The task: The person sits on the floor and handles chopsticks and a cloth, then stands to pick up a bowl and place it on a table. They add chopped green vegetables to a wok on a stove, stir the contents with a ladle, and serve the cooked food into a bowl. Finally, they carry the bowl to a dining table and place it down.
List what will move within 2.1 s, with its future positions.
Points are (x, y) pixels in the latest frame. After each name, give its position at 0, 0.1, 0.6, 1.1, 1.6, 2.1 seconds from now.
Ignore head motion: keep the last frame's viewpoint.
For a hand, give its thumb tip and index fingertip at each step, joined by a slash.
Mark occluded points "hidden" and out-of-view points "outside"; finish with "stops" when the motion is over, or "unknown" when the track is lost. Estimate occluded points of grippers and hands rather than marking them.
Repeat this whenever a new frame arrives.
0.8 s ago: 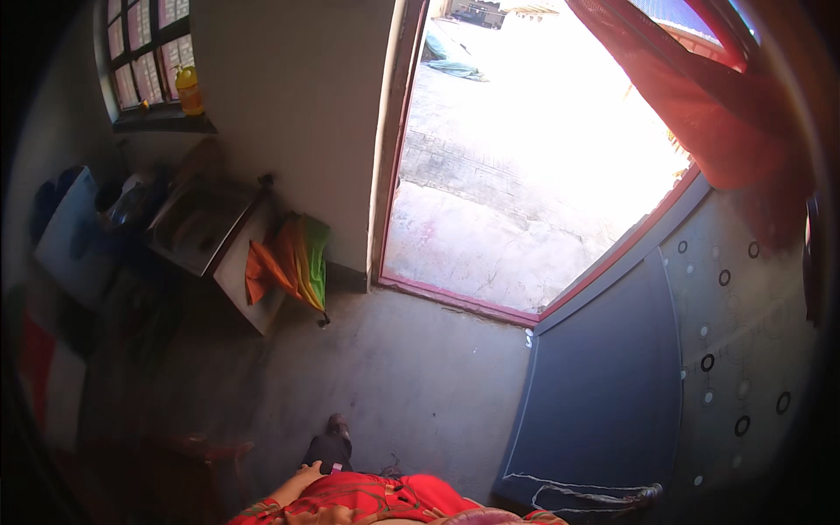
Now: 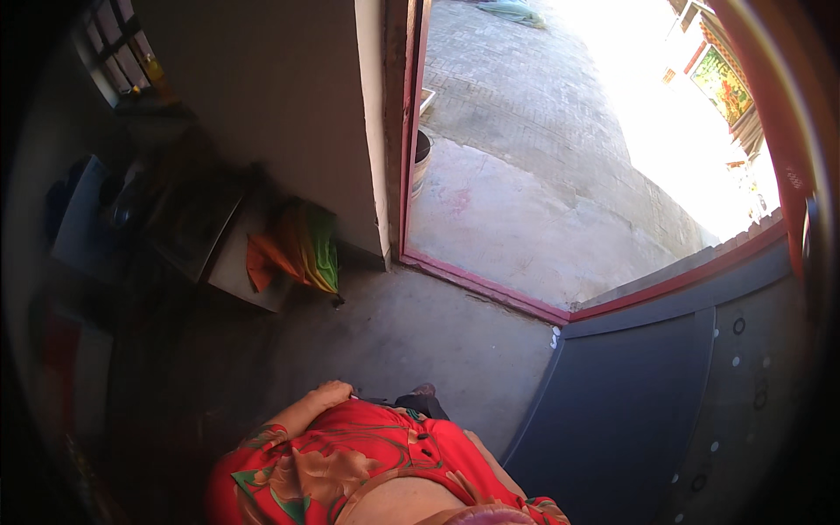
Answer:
left hand: (350, 400)/(349, 397) (368, 376)/(369, 364) (434, 213)/(435, 195) (436, 198)/(436, 182) (402, 330)/(398, 326) (391, 352)/(387, 341)
right hand: (448, 437)/(452, 443) (458, 430)/(456, 433) (480, 399)/(480, 403) (491, 369)/(494, 370) (499, 360)/(501, 365) (453, 422)/(454, 429)

